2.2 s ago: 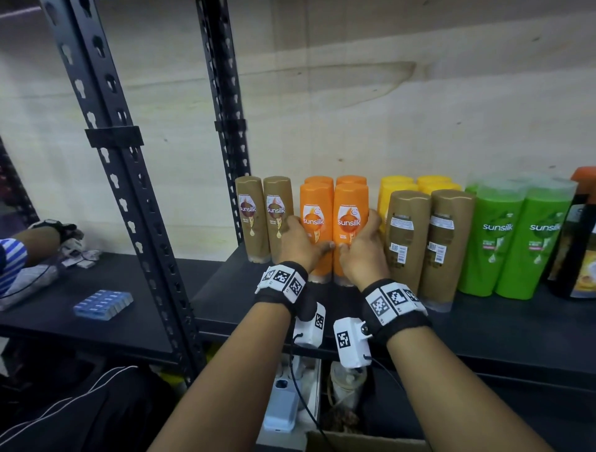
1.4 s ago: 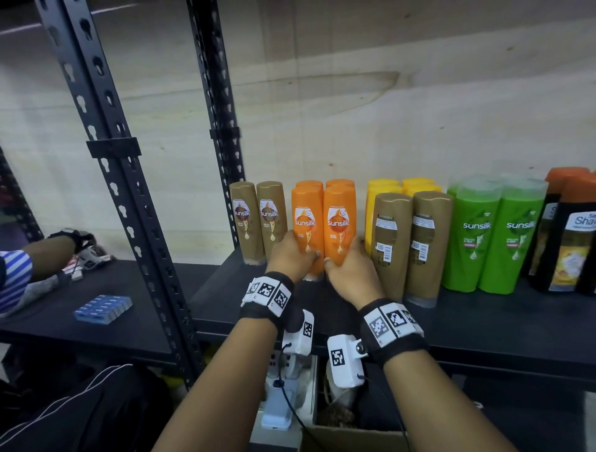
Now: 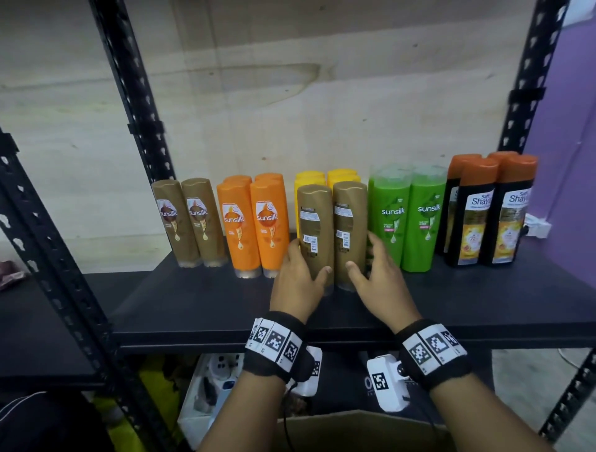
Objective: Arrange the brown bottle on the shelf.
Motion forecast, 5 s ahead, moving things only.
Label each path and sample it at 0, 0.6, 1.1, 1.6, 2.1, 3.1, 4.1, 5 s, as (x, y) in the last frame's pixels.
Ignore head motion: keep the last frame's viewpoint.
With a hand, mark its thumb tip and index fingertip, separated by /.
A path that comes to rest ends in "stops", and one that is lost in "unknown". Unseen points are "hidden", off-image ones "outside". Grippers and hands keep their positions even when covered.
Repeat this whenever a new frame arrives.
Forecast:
brown Sunsilk bottle: (317, 237) (312, 247) (312, 249) (312, 250) (281, 252) (139, 268) (133, 260) (135, 264)
brown Sunsilk bottle: (350, 235) (363, 245) (365, 247) (365, 249) (355, 254) (210, 262) (185, 259) (181, 256)
left hand: (328, 266)/(303, 238) (329, 276)/(309, 255) (329, 257)/(312, 238) (326, 252)/(320, 239) (298, 249)/(289, 239) (157, 267)/(148, 262) (155, 265)/(139, 261) (97, 269)/(145, 262)
right hand: (349, 264)/(366, 229) (352, 281)/(367, 247) (352, 256)/(372, 232) (348, 254)/(365, 231) (335, 256)/(349, 240) (193, 264)/(208, 243) (192, 265)/(193, 243) (169, 286)/(194, 258)

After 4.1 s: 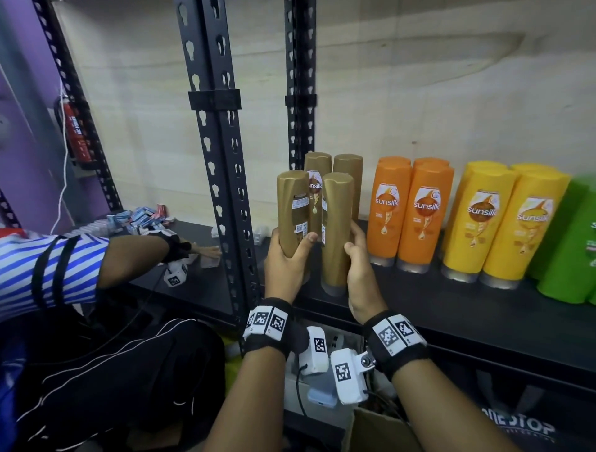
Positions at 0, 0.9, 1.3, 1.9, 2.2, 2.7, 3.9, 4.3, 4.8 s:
brown Sunsilk bottle: (293, 224) (294, 227) (295, 227) (294, 227) (292, 227) (293, 226) (304, 212) (309, 204) (310, 204)
brown Sunsilk bottle: (337, 233) (331, 229) (331, 228) (331, 228) (330, 229) (330, 231) (335, 213) (337, 205) (338, 205)
left hand: (312, 233)/(298, 226) (273, 225)/(296, 228) (275, 223)/(290, 224) (314, 237)/(289, 223) (312, 241)/(293, 224) (310, 239)/(280, 205) (321, 225)/(293, 200) (324, 217)/(297, 195) (325, 216)/(302, 196)
right hand: (348, 240)/(345, 218) (317, 256)/(341, 233) (317, 253)/(339, 234) (316, 254)/(336, 235) (315, 255)/(335, 235) (324, 226)/(359, 183) (334, 212)/(356, 162) (333, 211)/(360, 160) (332, 213)/(361, 159)

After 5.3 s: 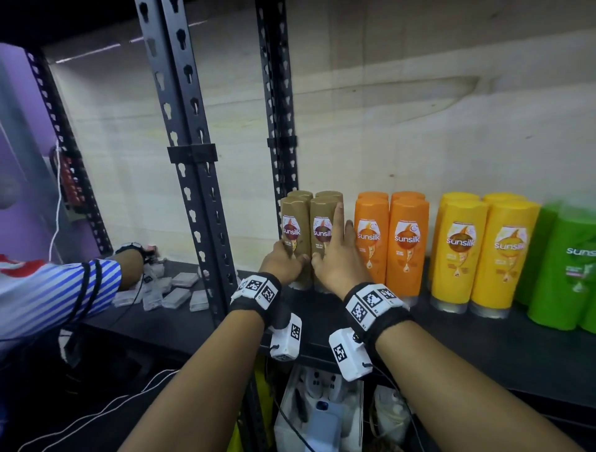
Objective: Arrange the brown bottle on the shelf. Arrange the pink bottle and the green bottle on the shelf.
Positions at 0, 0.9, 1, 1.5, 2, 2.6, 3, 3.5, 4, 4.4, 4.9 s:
left hand: (306, 254)/(287, 244) (384, 312)/(368, 326) (392, 311)/(378, 320) (401, 247)/(390, 259) (386, 86)/(375, 103) (364, 24)/(341, 54) outside outside outside outside outside
right hand: (314, 252)/(343, 203) (431, 323)/(431, 337) (448, 330)/(448, 344) (450, 263)/(442, 269) (438, 96)/(429, 107) outside/(419, 23) outside unknown

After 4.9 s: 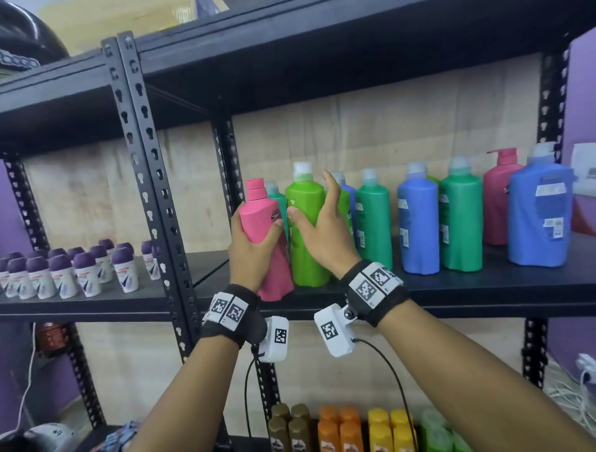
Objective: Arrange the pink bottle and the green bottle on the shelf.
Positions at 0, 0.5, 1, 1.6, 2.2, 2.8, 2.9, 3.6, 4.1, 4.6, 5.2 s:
pink pump bottle: (265, 244) (327, 246) (345, 239) (331, 235) (327, 231) stops
lime green pump bottle: (307, 231) (387, 209) (430, 202) (445, 202) (461, 208) (511, 212) (516, 214) (442, 230) (411, 229) (403, 225) (301, 218)
teal green pump bottle: (373, 224) (373, 224) (373, 224) (373, 224) (373, 224) (379, 222) (378, 222) (373, 242) (370, 243) (370, 243) (403, 242)
left hand: (279, 222)/(251, 207) (342, 222)/(321, 212) (362, 215)/(340, 209) (345, 215)/(326, 211) (359, 205)/(354, 210) (391, 208)/(357, 182) (389, 208)/(356, 182) (386, 221)/(354, 183) (385, 214)/(351, 189) (388, 220)/(352, 193) (426, 220)/(387, 187)
right hand: (292, 209)/(325, 173) (381, 172)/(406, 150) (423, 166)/(446, 146) (435, 166)/(458, 144) (442, 172)/(467, 152) (469, 175)/(494, 147) (474, 176)/(498, 147) (411, 209)/(431, 181) (391, 211)/(405, 187) (385, 213)/(395, 187) (465, 191)/(484, 169)

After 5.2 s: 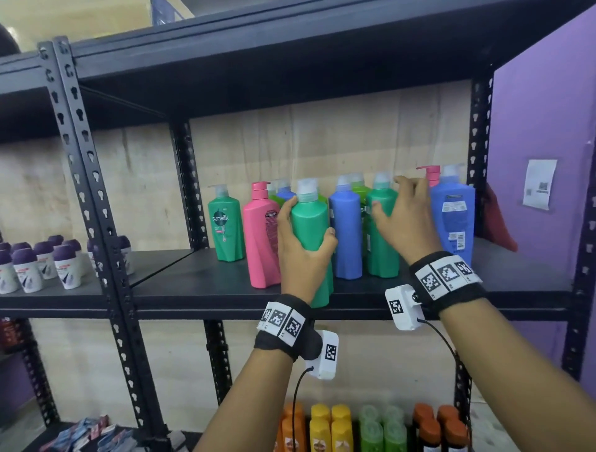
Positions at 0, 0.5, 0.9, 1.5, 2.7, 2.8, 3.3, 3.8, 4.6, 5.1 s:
teal green pump bottle: (311, 250) (323, 248) (318, 248) (209, 243) (171, 244) stops
teal green pump bottle: (382, 231) (392, 230) (390, 232) (236, 232) (173, 244) (178, 243) (175, 245) (181, 245) (185, 244) (193, 242)
left hand: (330, 231)/(297, 199) (340, 233)/(306, 201) (336, 229)/(302, 200) (227, 222)/(194, 194) (180, 242)/(154, 232) (180, 241)/(157, 235) (164, 239)/(161, 235) (149, 238)/(157, 237) (134, 229)/(161, 234) (139, 230)/(164, 236)
right hand: (377, 204)/(395, 185) (368, 216)/(392, 185) (376, 213)/(403, 184) (262, 200)/(297, 176) (201, 229)/(226, 215) (208, 231)/(222, 219) (195, 244)/(217, 232) (188, 246)/(220, 236) (195, 186)/(204, 182) (191, 184)/(201, 193)

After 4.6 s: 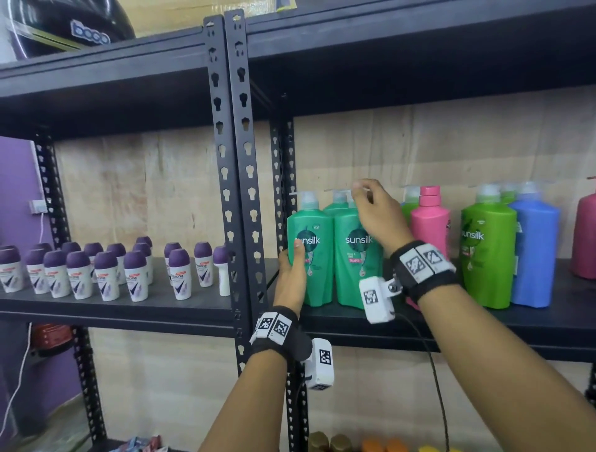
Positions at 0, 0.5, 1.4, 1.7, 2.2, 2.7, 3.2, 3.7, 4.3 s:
teal green pump bottle: (311, 254) (310, 255) (312, 255) (311, 255) (312, 254) (311, 256) (310, 255) (323, 255) (336, 251)
teal green pump bottle: (358, 255) (358, 254) (358, 256) (357, 255) (344, 245) (341, 244) (342, 244) (349, 238) hidden
left hand: (298, 235)/(292, 242) (298, 236)/(295, 244) (312, 239)/(300, 246) (312, 242)/(303, 246) (314, 242)/(304, 248) (314, 244)/(306, 250) (315, 244)/(306, 251) (325, 244)/(309, 246) (333, 253)/(328, 244)
right hand: (354, 188)/(354, 184) (343, 186)/(346, 197) (344, 236)/(375, 208) (340, 244)/(365, 222) (328, 234)/(352, 224) (322, 230)/(353, 215) (326, 233)/(352, 220) (343, 248)/(354, 235) (337, 279)/(351, 251)

